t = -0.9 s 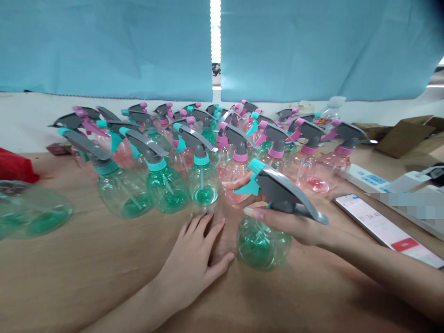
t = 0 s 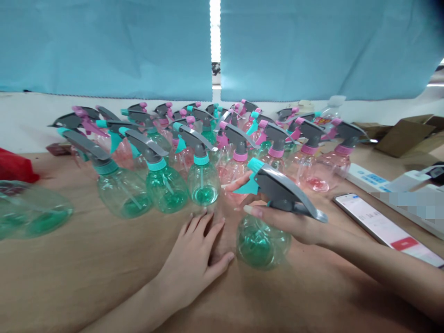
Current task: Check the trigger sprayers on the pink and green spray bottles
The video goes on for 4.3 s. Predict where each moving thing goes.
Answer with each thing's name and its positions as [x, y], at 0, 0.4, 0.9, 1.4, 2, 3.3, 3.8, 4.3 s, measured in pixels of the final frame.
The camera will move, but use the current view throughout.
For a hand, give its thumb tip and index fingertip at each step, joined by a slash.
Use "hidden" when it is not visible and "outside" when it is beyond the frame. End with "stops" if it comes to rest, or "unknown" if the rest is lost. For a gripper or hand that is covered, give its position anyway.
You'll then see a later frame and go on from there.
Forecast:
right hand: [244, 211]/[230, 196] [248, 212]/[253, 210] [245, 213]/[234, 210] [244, 210]/[228, 190] [245, 209]/[231, 182] [251, 210]/[231, 191] unknown

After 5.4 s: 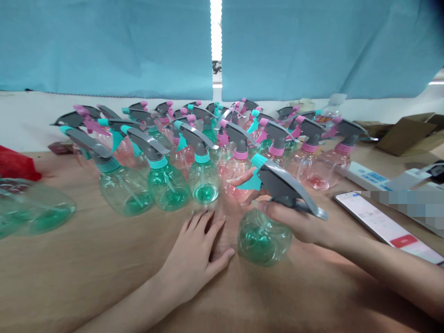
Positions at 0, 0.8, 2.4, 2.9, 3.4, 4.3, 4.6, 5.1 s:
green spray bottle with grey and teal trigger: [266, 224] [266, 224] [286, 244] [220, 274] [30, 332] [78, 201] [81, 197] [77, 190]
green spray bottle with grey and teal trigger: [122, 183] [122, 183] [122, 183] [122, 183] [122, 183] [117, 191] [121, 191] [103, 217]
left hand: [231, 250]/[226, 220] [231, 250]/[226, 220] [257, 284]/[254, 232] [232, 312]/[209, 243] outside/[31, 281] [81, 212]/[57, 194] [84, 207]/[60, 186] [44, 268]/[38, 236]
right hand: [257, 205]/[244, 192] [260, 207]/[242, 191] [277, 223]/[254, 207] unknown

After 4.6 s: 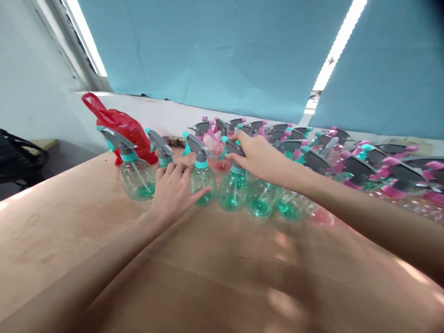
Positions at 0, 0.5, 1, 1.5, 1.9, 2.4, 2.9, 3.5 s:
green spray bottle with grey and teal trigger: [234, 182] [233, 200] [280, 256] [377, 289] [395, 268] [416, 264] [407, 255] [406, 253]
left hand: [209, 187]/[197, 168] [209, 224]/[206, 201] [292, 299]/[277, 237] outside/[383, 263] [435, 327]/[400, 240] [356, 295]/[353, 240] [341, 277]/[336, 240] [344, 277]/[333, 242]
right hand: [233, 155]/[232, 141] [232, 170]/[231, 156] [312, 258]/[306, 235] [435, 296]/[403, 239] outside/[415, 225] outside [424, 219]/[407, 215] [418, 220]/[399, 210]

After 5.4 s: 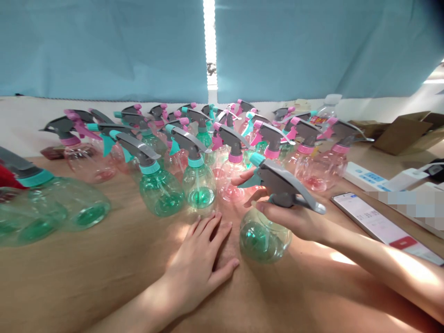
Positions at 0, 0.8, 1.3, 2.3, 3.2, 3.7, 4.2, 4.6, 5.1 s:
right hand: [258, 205]/[237, 183] [260, 207]/[252, 201] [261, 208]/[240, 187] [258, 206]/[237, 175] [260, 208]/[239, 176] [262, 208]/[240, 176] [265, 208]/[255, 199] [263, 206]/[243, 192] [252, 202]/[238, 179]

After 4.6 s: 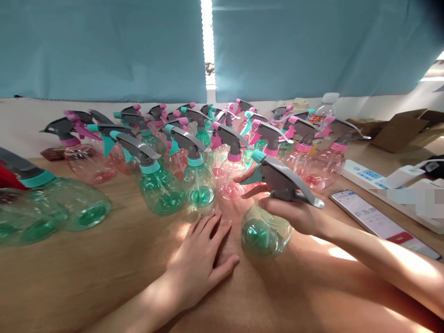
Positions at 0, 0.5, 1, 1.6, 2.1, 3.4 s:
right hand: [262, 204]/[242, 190] [251, 200]/[236, 177] [253, 207]/[247, 171] [252, 201]/[237, 174] [257, 201]/[242, 174] [264, 209]/[260, 198]

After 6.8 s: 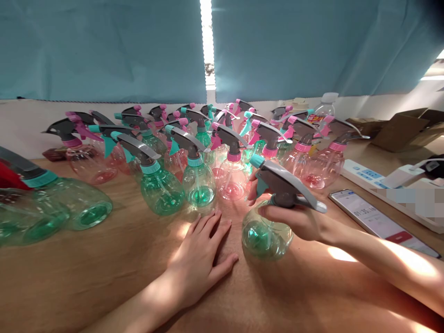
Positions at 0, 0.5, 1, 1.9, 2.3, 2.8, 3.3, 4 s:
green spray bottle with grey and teal trigger: [269, 222] [257, 227] [167, 280] [114, 206] [116, 197] [114, 190] stops
green spray bottle with grey and teal trigger: [160, 185] [160, 185] [160, 185] [162, 190] [171, 187] [163, 198] [200, 243] [258, 223]
left hand: [234, 255]/[232, 223] [233, 258]/[229, 217] [180, 304]/[167, 244] [114, 222]/[92, 207] [112, 208]/[92, 190] [107, 234]/[90, 199] [209, 277]/[189, 223] [286, 264]/[262, 199]
right hand: [264, 209]/[256, 194] [244, 212]/[226, 179] [140, 267]/[111, 233] [89, 174]/[110, 150] [119, 163]/[142, 149] [115, 166]/[132, 157] [150, 253]/[167, 219] [251, 211]/[247, 198]

